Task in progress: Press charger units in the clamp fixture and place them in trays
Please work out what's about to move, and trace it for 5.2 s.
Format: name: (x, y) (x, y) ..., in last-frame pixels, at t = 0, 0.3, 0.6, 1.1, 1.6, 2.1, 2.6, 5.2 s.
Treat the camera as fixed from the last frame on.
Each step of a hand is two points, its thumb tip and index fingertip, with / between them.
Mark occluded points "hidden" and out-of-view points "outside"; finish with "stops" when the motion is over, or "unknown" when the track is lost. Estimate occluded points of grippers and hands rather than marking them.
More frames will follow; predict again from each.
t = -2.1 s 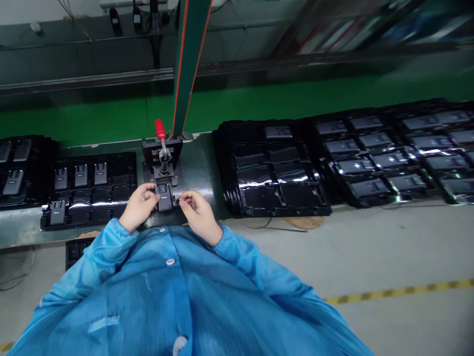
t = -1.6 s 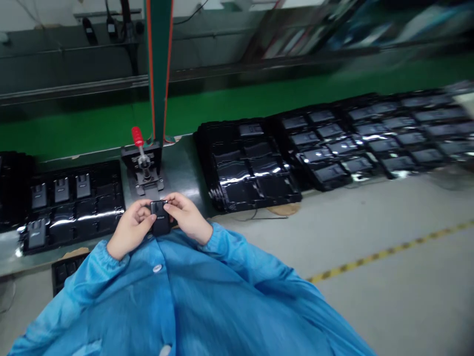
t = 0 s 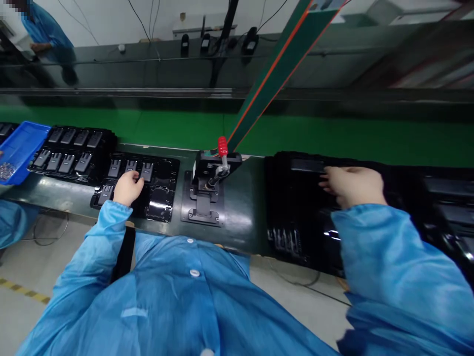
dark gray charger unit: (147, 171) (148, 168) (146, 170) (170, 196) (203, 206) (202, 205) (203, 205) (211, 206)
red-handled clamp lever: (222, 146) (222, 146) (222, 146) (222, 146) (222, 146) (222, 146) (222, 146) (236, 156)
left hand: (143, 180)/(140, 177) (152, 174)/(144, 171) (147, 169)/(141, 173) (170, 193)/(167, 197) (204, 205)/(192, 214) (204, 203)/(193, 210) (203, 205)/(193, 211) (201, 189)/(203, 178)

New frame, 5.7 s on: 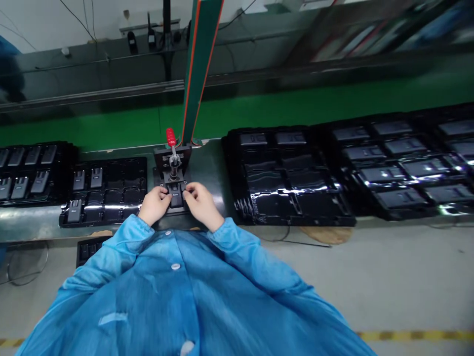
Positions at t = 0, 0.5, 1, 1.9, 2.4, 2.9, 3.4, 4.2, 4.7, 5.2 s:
dark gray charger unit: (176, 196) (176, 203) (196, 213) (301, 157) stops
dark gray charger unit: (96, 178) (96, 178) (96, 178) (96, 178) (96, 178) (97, 177) (102, 182) (175, 198) stops
left hand: (172, 195)/(169, 193) (177, 204)/(170, 195) (192, 214)/(187, 197) (128, 208)/(126, 204) (98, 187)/(95, 187) (102, 178)/(94, 181) (101, 180)/(97, 186) (174, 195)/(167, 200) (173, 195)/(166, 203) (172, 194)/(163, 204)
right hand: (185, 192)/(186, 189) (185, 200)/(186, 194) (204, 205)/(204, 201) (318, 157)/(324, 158) unknown

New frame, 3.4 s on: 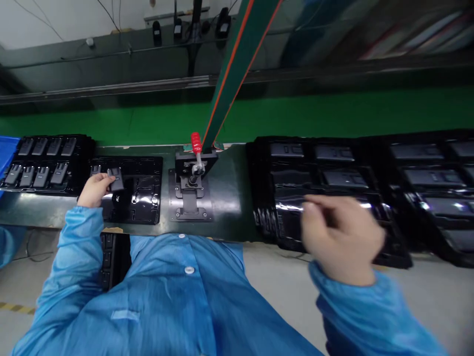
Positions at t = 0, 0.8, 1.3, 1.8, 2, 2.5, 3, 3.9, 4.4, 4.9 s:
dark gray charger unit: (116, 179) (189, 203) (189, 206) (189, 203) stops
red-handled clamp lever: (196, 142) (196, 142) (196, 142) (196, 142) (196, 142) (196, 142) (195, 131) hidden hidden hidden
left hand: (116, 178)/(111, 182) (189, 201)/(181, 205) (188, 200)/(179, 208) (186, 199)/(176, 208) (177, 185)/(173, 191) (170, 176)/(167, 174) (158, 186)/(157, 187) (229, 224)/(228, 217) unknown
right hand: (302, 204)/(300, 199) (194, 219)/(192, 207) (198, 212)/(193, 203) (200, 211)/(197, 201) (222, 197)/(219, 190) (221, 156)/(221, 153) (177, 127)/(181, 131) (177, 220)/(180, 217) unknown

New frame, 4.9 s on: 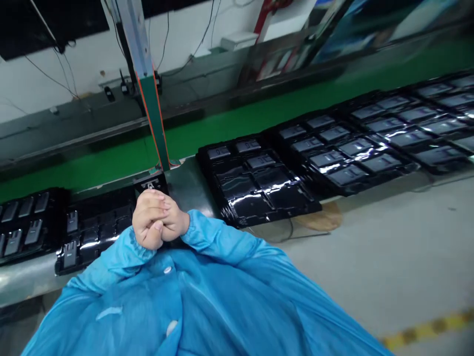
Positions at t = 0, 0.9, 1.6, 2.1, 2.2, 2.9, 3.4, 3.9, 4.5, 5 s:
dark gray charger unit: (164, 217) (164, 217) (165, 217) (166, 239) (168, 240) (193, 231) (238, 165) (230, 170) stops
red-handled clamp lever: hidden (145, 179) (145, 168) stops
left hand: (163, 225)/(170, 216) (142, 217)/(141, 206) (162, 213)/(157, 209) (163, 236)/(158, 227) (164, 238)/(160, 229) (184, 230)/(180, 216) (157, 237)/(157, 234) (152, 236)/(152, 234) (129, 236)/(130, 240) (41, 251)/(42, 253)
right hand: (151, 229)/(145, 225) (140, 181)/(136, 182) (181, 211)/(179, 210) (170, 232)/(170, 226) (170, 231)/(170, 226) (195, 223)/(198, 218) (245, 158)/(253, 162) (256, 166)/(256, 165) (242, 181)/(241, 179) (180, 250)/(184, 256)

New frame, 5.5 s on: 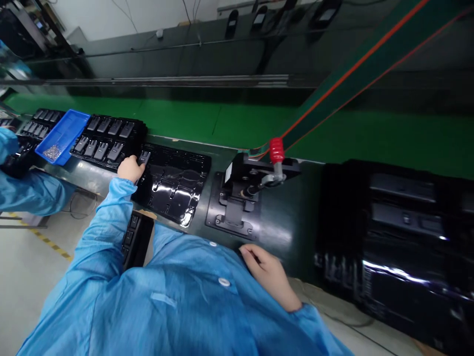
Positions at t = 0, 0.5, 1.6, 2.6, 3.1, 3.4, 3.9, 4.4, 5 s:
dark gray charger unit: (144, 158) (147, 154) hidden (238, 215) stops
red-handled clamp lever: (276, 150) (276, 150) (276, 150) (276, 150) (276, 150) (276, 150) (276, 150) (276, 150) (286, 164)
black plastic tray: (169, 182) (167, 188) (158, 182) stops
right hand: (241, 248)/(238, 252) (242, 248)/(238, 253) (235, 252)/(230, 252) (238, 231)/(238, 215) (236, 229)/(235, 214) (237, 226)/(235, 213) (278, 210)/(282, 196) (276, 161)/(277, 154) (283, 136)/(275, 154)

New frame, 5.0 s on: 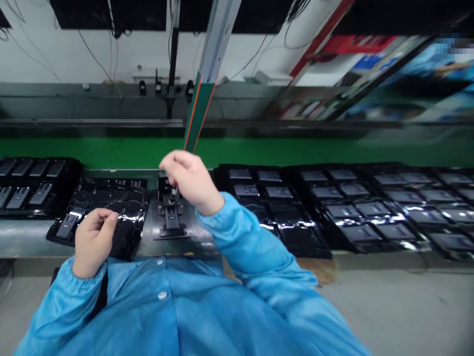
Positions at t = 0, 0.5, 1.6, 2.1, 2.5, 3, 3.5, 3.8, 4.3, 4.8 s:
dark gray charger unit: (172, 217) hidden hidden hidden hidden (173, 217) (173, 217) (170, 225) (175, 238) (204, 241)
red-handled clamp lever: (170, 170) hidden hidden hidden hidden (178, 159) (177, 163) stops
left hand: (115, 213)/(116, 216) (202, 190)/(206, 187) (201, 225)/(213, 215) unknown
right hand: (164, 156)/(167, 166) (164, 201)/(170, 206) unknown

